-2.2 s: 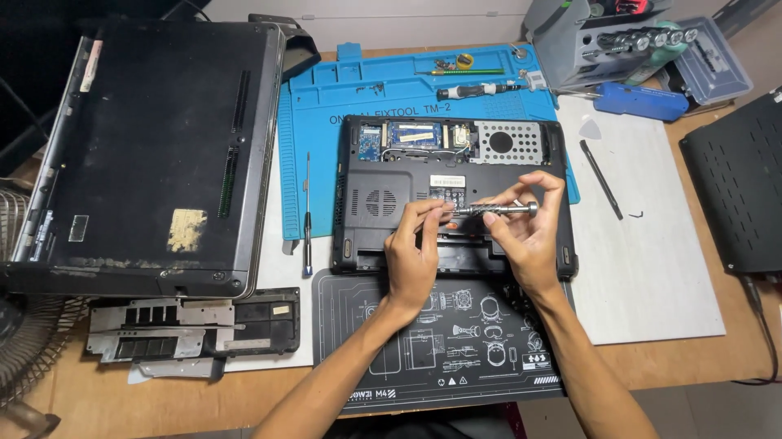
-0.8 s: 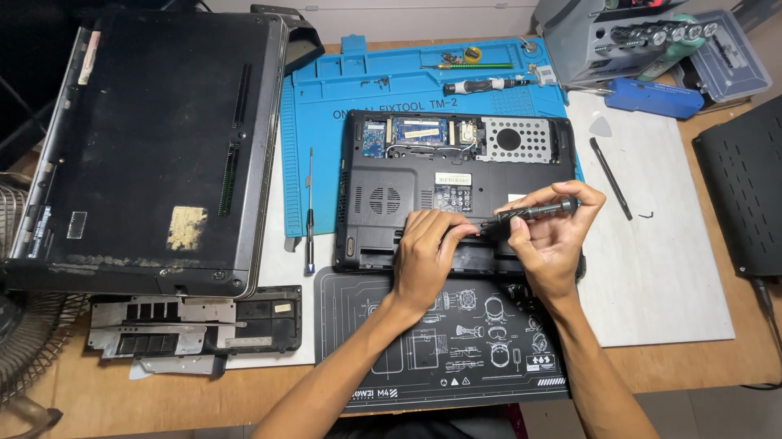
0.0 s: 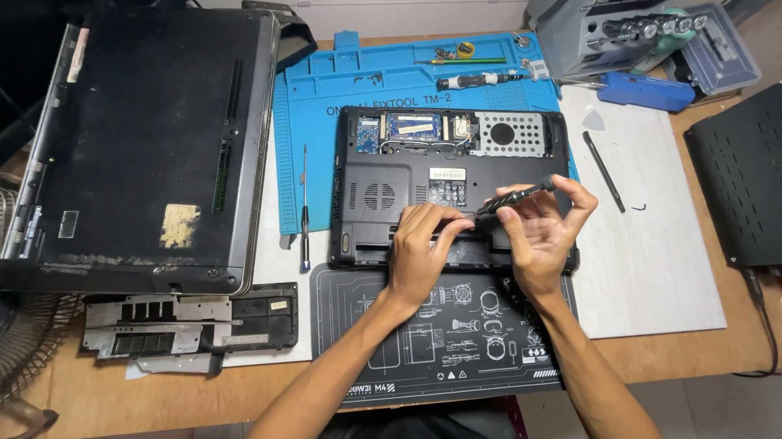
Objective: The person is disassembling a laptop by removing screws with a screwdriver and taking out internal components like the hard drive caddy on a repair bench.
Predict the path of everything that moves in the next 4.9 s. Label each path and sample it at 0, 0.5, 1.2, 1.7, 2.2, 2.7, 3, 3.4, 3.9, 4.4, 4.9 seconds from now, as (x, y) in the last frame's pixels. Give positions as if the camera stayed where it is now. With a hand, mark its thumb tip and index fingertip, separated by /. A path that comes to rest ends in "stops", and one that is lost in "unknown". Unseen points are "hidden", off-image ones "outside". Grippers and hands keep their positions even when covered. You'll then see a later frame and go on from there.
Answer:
dark precision screwdriver: (514, 198) (639, 255) (620, 263) (626, 259) (626, 257) (632, 264) (631, 265) (629, 267) stops
left hand: (474, 224)/(464, 219) (511, 256)/(496, 231) (518, 268)/(512, 236) (517, 268)/(511, 236) (517, 266)/(512, 236) (517, 267)/(512, 237) (516, 266)/(512, 236) (515, 264)/(511, 237) (516, 261)/(512, 235) stops
right hand: (503, 207)/(561, 179) (628, 259)/(687, 257) (606, 264)/(653, 264) (617, 261)/(663, 262) (610, 261)/(657, 257) (619, 264)/(670, 264) (628, 271)/(671, 268) (619, 269)/(673, 275) (609, 270)/(660, 268) (619, 266)/(670, 268) (606, 271)/(664, 270)

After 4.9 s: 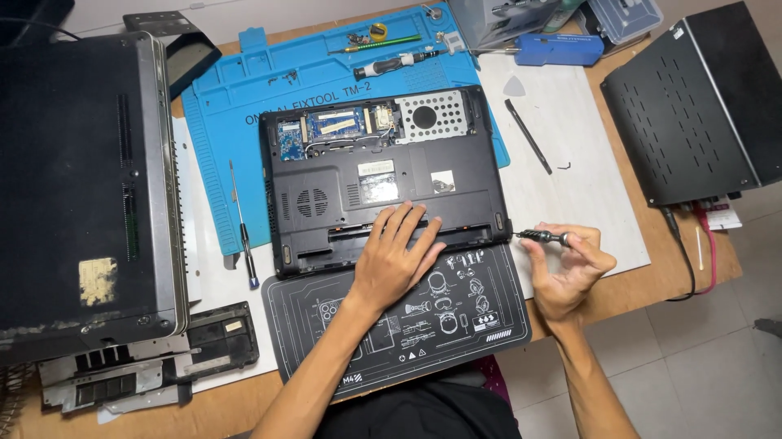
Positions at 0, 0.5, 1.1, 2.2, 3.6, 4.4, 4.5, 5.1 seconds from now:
dark precision screwdriver: (542, 237) (544, 235) (534, 229) (547, 225) (500, 133) stops
left hand: (443, 244)/(439, 222) (442, 244)/(439, 222) (442, 243)/(440, 222) (438, 244)/(436, 222) (356, 267)/(346, 258) (109, 387)/(117, 369) (110, 382)/(119, 368) (125, 376)/(128, 368)
right hand: (528, 240)/(573, 233) (527, 235)/(568, 231) (525, 233)/(557, 224) (536, 228)/(575, 221) (487, 152)/(486, 140) (164, 363)/(157, 362) (169, 354)/(158, 355) (177, 351)/(173, 349)

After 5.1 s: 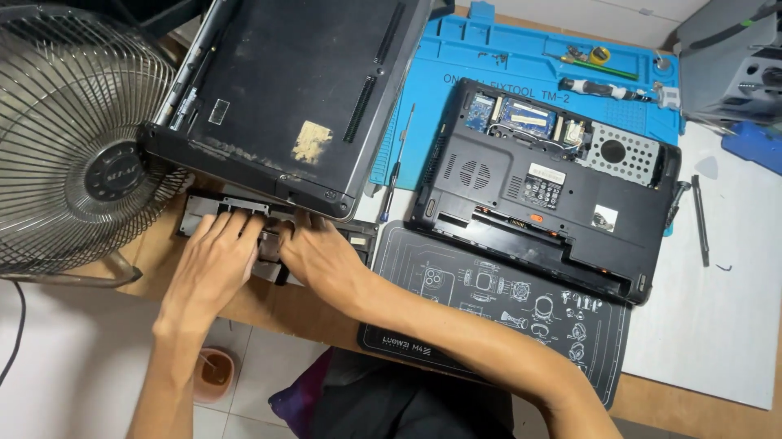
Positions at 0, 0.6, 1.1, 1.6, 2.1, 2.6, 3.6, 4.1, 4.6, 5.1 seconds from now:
silver metal tweezers: hidden (272, 237) (394, 272) (577, 181) (589, 111) (604, 103) (618, 94) (690, 106) (665, 119) (667, 122)
thin metal spudger: hidden (347, 258) (481, 243) (757, 207) (747, 225) stops
left hand: (250, 238)/(255, 233) (245, 246)/(247, 242) (376, 280)/(383, 273) (551, 192)/(563, 184) (604, 101)/(610, 89) (611, 84)/(602, 86) (637, 93)/(630, 93) (581, 110)/(581, 103) (568, 119)/(575, 118) (586, 121)/(575, 118)
right hand: (298, 240)/(293, 238) (388, 250)/(384, 257) (498, 266)/(501, 263) (721, 247)/(724, 235) (754, 260)/(740, 252) (721, 167)/(727, 151) (613, 121)/(617, 112) (675, 100)/(695, 97) (671, 110)/(681, 114) (675, 112)/(689, 113)

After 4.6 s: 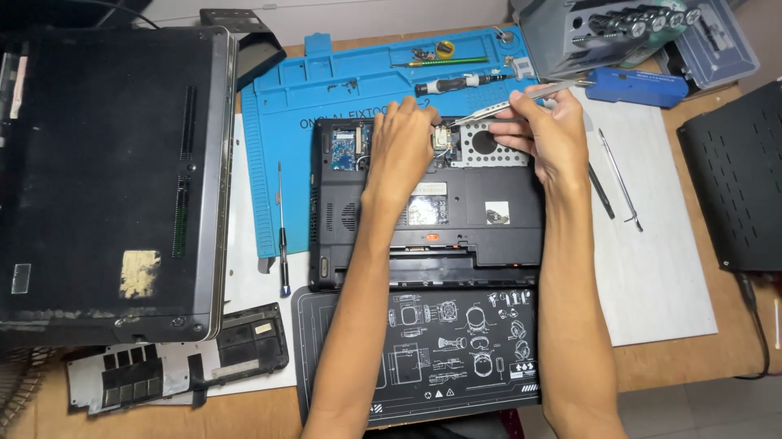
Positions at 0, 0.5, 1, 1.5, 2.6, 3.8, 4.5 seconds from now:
left hand: (428, 129)/(436, 125) (447, 125)/(437, 125) (440, 131)/(435, 127) (443, 124)/(444, 116) (439, 136)/(442, 141) (442, 141)/(445, 129) (429, 138)/(437, 129)
right hand: (513, 94)/(529, 91) (519, 94)/(535, 89) (533, 90)/(549, 84) (533, 88)/(550, 82) (520, 96)/(537, 91) (513, 96)/(532, 92) (510, 97)/(529, 90)

